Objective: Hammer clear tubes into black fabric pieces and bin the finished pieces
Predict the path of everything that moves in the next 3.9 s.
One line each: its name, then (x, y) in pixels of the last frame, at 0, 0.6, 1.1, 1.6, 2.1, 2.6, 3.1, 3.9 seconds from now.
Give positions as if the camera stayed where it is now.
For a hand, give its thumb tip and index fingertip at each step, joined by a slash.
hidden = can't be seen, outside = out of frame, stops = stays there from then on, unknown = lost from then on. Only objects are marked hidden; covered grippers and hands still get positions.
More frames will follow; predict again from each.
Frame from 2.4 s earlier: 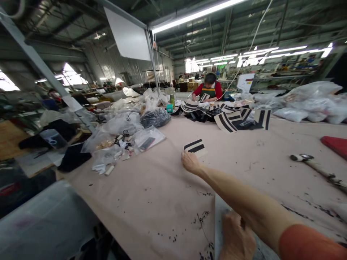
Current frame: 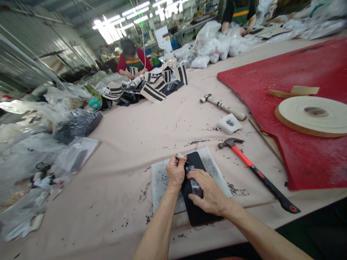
claw hammer with orange and black handle: (254, 170) (250, 165) (233, 150) (243, 142) (226, 167) (238, 156) (249, 169) (249, 169)
small metal punch with white top: (181, 157) (185, 158) (186, 158) (187, 158) (188, 159) (187, 158) (164, 148) (180, 156)
left hand: (184, 157)/(184, 157) (187, 160)/(189, 158) (188, 159)/(191, 159) (188, 161)/(191, 159) (189, 162)/(192, 160) (189, 161)/(190, 159) (168, 147)/(168, 148) (184, 156)/(183, 154)
right hand: (193, 195)/(188, 179) (250, 169)/(256, 169) (229, 157)/(233, 164) (230, 154)/(234, 158) (222, 168)/(230, 172) (222, 170)/(220, 157) (197, 182)/(191, 182) (191, 181)/(193, 170)

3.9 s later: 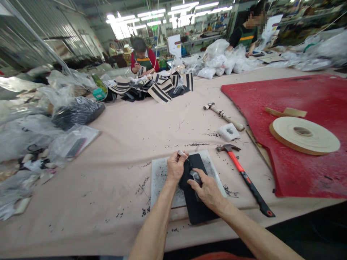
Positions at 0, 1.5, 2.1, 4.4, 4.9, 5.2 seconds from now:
black fabric piece with clear tube and striped side: (198, 189) (200, 190) (200, 190) (177, 131) (141, 140) (91, 234)
claw hammer with orange and black handle: (243, 174) (230, 154) (226, 168) (224, 156) stops
small metal punch with white top: (182, 155) (189, 157) (189, 160) hidden hidden hidden
left hand: (186, 155)/(185, 153) (190, 160)/(192, 161) (191, 161)/(193, 163) unknown
right hand: (190, 179)/(192, 170) (225, 159)/(226, 165) (222, 170)/(228, 175) (185, 123)/(182, 118) (150, 138)/(150, 136) (107, 217)/(116, 206)

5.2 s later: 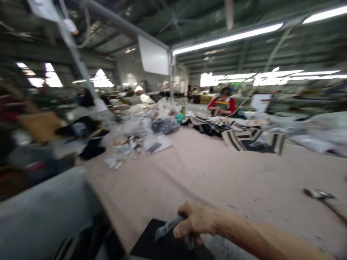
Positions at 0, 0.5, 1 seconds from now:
black fabric piece with clear tube and striped side: (168, 244) outside hidden
right hand: (179, 239)/(184, 232) (110, 247)/(114, 226) outside

